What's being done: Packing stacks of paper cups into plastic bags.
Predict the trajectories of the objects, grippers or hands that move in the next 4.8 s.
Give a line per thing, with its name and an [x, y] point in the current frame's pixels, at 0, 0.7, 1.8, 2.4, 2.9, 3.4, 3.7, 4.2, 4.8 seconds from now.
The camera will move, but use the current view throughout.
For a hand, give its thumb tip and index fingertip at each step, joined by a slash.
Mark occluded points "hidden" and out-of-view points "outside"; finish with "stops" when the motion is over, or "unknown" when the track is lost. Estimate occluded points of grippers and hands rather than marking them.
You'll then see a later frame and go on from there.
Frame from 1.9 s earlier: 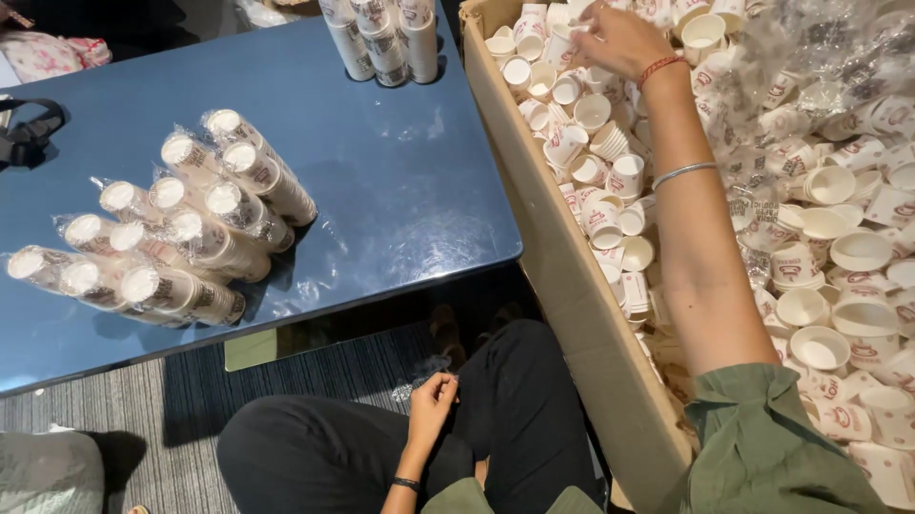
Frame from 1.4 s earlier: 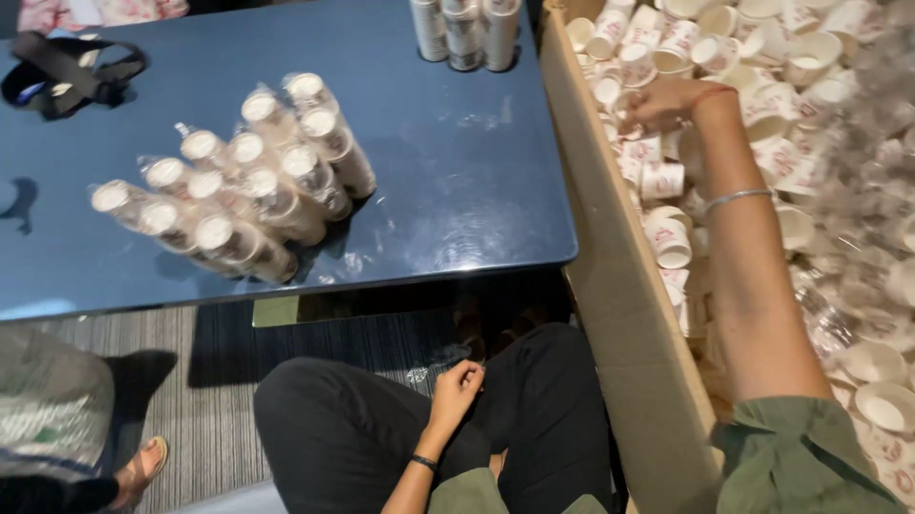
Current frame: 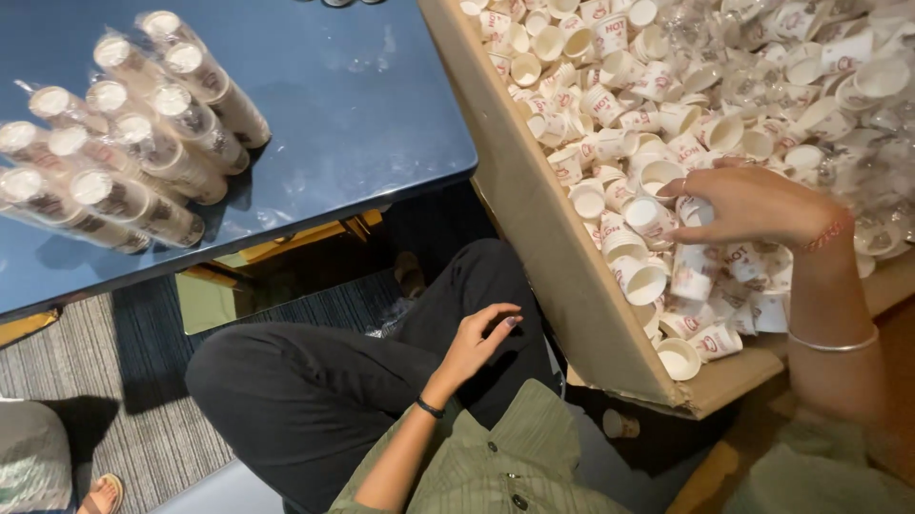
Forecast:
growing stack of white paper cups: [650, 218] [628, 227] [524, 338] [523, 338] [523, 336] [526, 337] [521, 336] [519, 336] [512, 337]
small bunch of nested paper cups: hidden hidden hidden hidden hidden hidden hidden [651, 213] [553, 324]
left hand: [512, 321]/[518, 310] [452, 330]/[458, 323] [534, 365]/[522, 311] [534, 364]/[523, 307] [532, 363]/[523, 308] [535, 362]/[525, 307] [533, 361]/[523, 307] stops
right hand: [678, 236]/[672, 195] [645, 211]/[629, 201] [558, 310]/[541, 302] [555, 300]/[543, 294] [557, 298]/[545, 291] [538, 319]/[523, 309] [644, 224]/[629, 212] [657, 203]/[653, 200] [568, 304]/[553, 296]

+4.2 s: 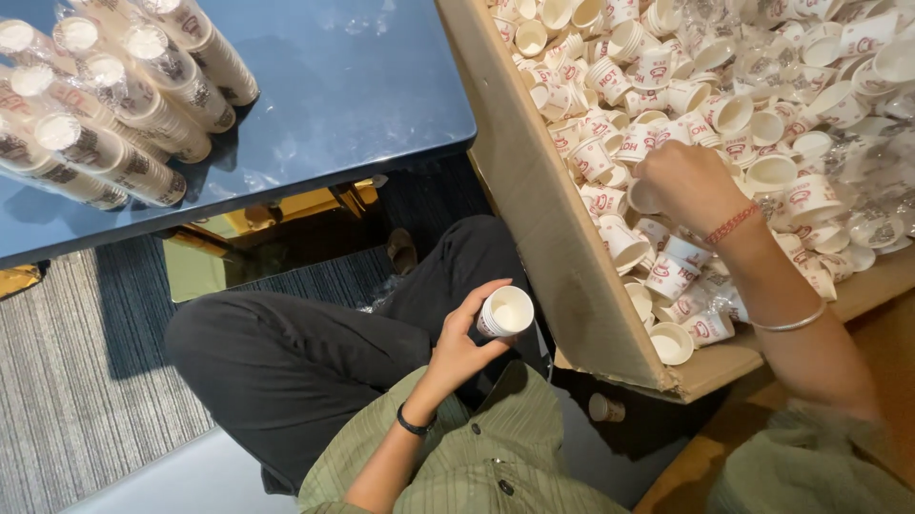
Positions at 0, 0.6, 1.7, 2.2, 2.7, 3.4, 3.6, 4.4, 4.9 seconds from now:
small bunch of nested paper cups: [646, 196] [539, 301] [544, 290] hidden hidden hidden hidden hidden hidden
small bunch of nested paper cups: hidden [618, 150] [618, 150] [666, 145] [639, 153] [544, 288] [559, 275] [534, 293] hidden
right hand: [653, 186]/[650, 182] [555, 282]/[541, 273] [556, 265]/[538, 257] [669, 144]/[677, 122] [669, 131]/[669, 124] [557, 266]/[545, 259] [576, 253]/[562, 243] [548, 268]/[529, 257] [690, 226]/[695, 171]

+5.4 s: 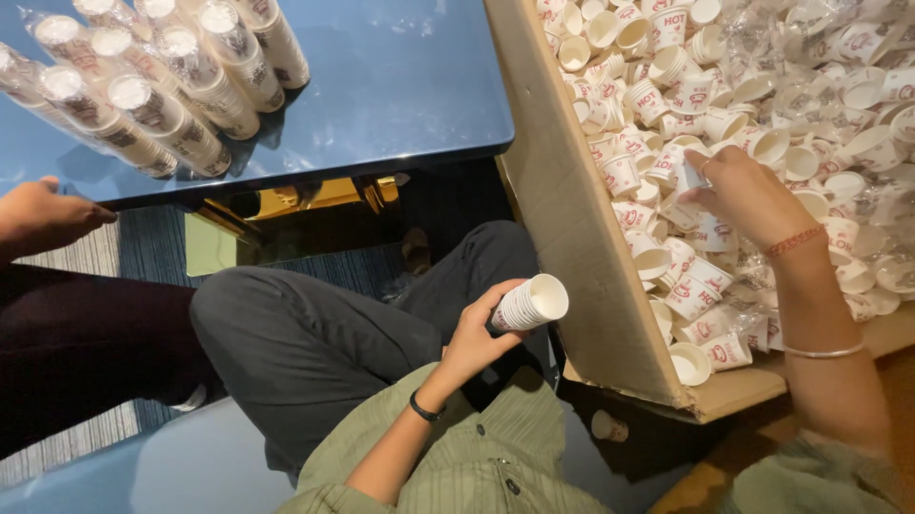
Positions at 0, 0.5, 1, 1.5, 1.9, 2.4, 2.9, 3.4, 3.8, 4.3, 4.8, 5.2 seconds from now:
small bunch of nested paper cups: [695, 177] [663, 196] [574, 296] [572, 295] [585, 277] hidden hidden hidden hidden hidden hidden hidden
thick bunch of nested paper cups: hidden hidden [740, 212] [740, 212] [740, 212] [741, 209] [742, 207] [699, 186] [628, 250] [600, 276] stops
right hand: [684, 201]/[691, 157] [669, 178]/[688, 148] [590, 281]/[586, 270] [585, 280]/[576, 267] [602, 253]/[590, 241] [691, 184]/[696, 155] [769, 228]/[764, 185] [719, 204]/[688, 164] [650, 227]/[646, 213] [621, 260]/[603, 253] [611, 256]/[595, 252] [630, 249]/[606, 243]

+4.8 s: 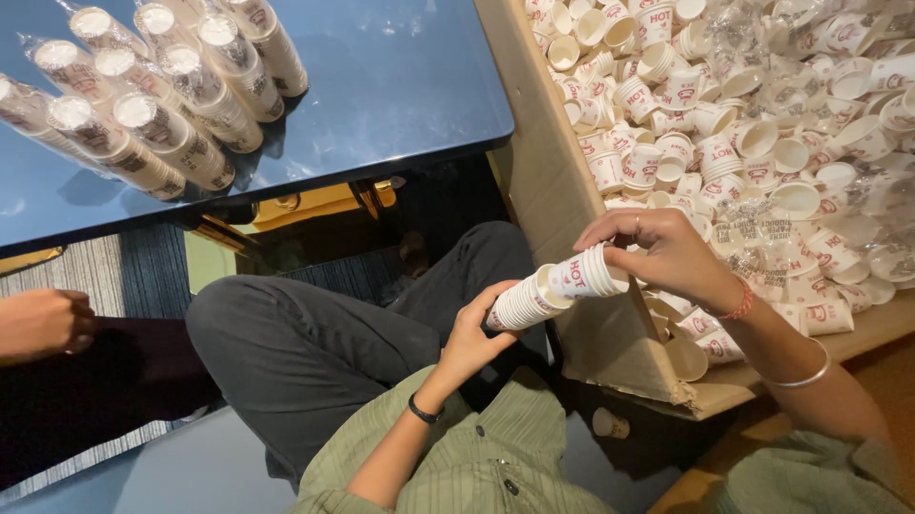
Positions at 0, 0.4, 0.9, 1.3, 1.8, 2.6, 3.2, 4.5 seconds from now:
growing stack of white paper cups: [526, 300] [526, 302] [531, 302] [535, 299] [537, 300] [536, 302] [547, 304] [535, 299]
right hand: [605, 256]/[589, 252] [623, 249]/[600, 243] [622, 242]/[606, 231] [610, 247]/[598, 240] [603, 250]/[591, 244] [648, 259]/[636, 225] [595, 277]/[570, 250] [649, 209]/[641, 164]

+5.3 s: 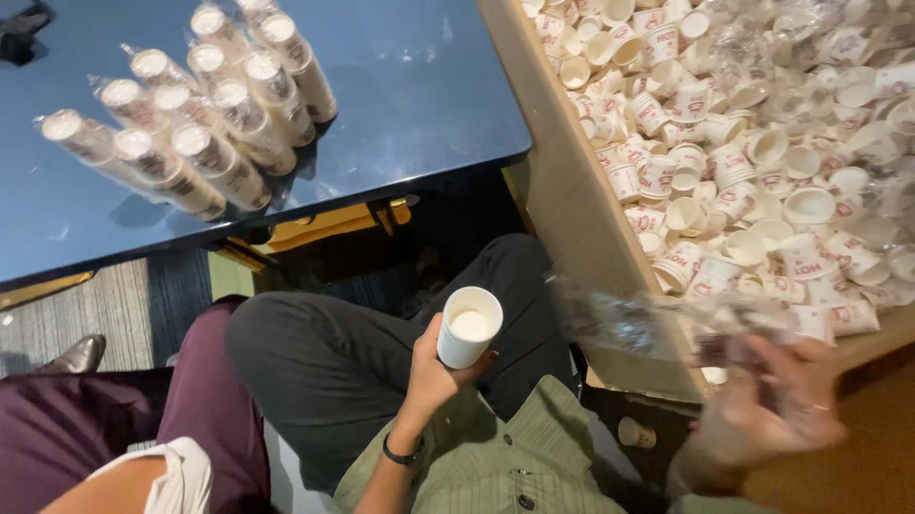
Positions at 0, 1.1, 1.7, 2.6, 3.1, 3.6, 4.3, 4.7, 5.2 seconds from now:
growing stack of white paper cups: [467, 328] [407, 303] [368, 308] [406, 317] [450, 301] [471, 320] [476, 322] [469, 323] [455, 337]
clear plastic bag: [672, 323] [452, 317] [435, 311] [445, 302] [498, 294] [475, 295] [458, 294] [445, 289] [427, 278]
left hand: [493, 359]/[474, 323] [449, 326]/[420, 310] [429, 319]/[386, 289] [453, 317]/[421, 290] [449, 321]/[424, 286] [429, 332]/[433, 282] [411, 306]/[414, 296] [412, 313]/[408, 302] [420, 317]/[404, 302]
right hand: [745, 345]/[749, 341] [465, 325]/[461, 321] [455, 316]/[444, 300] [458, 325]/[448, 311] [493, 293]/[454, 295] [492, 322]/[459, 303] [508, 314]/[484, 309] [500, 319]/[471, 314] [470, 354]/[458, 324]

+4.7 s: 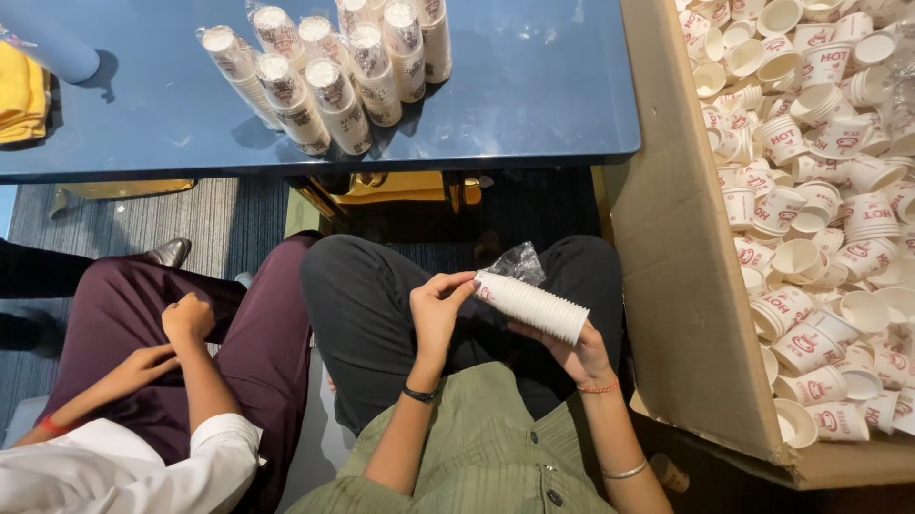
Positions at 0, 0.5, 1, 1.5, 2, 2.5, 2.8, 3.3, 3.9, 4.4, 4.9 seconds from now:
growing stack of white paper cups: [530, 307] [517, 317] [521, 298] [527, 290] [518, 311] [514, 337] [507, 338] [517, 282] [445, 135] [421, 116] [407, 99]
clear plastic bag: [515, 268] [502, 253] [499, 273] [532, 296] [528, 300] [519, 328] [507, 338] [513, 284] [445, 135] [421, 116] [407, 99]
left hand: [477, 284]/[475, 272] [488, 289]/[477, 271] [523, 330]/[526, 324] [553, 352]/[556, 346] [532, 343]/[505, 290] [528, 352]/[515, 305] [530, 352]/[511, 317] [500, 309]/[501, 256] [465, 146]/[436, 121] [449, 137]/[394, 136] [432, 111]/[376, 108]
right hand: [564, 311]/[535, 299] [528, 337]/[520, 305] [546, 319]/[546, 303] [548, 310]/[569, 290] [566, 305]/[565, 286] [516, 338]/[530, 310] [509, 342]/[521, 320] [548, 244]/[548, 230] [516, 235]/[507, 227] [539, 297]/[529, 288] [613, 353]/[600, 342]

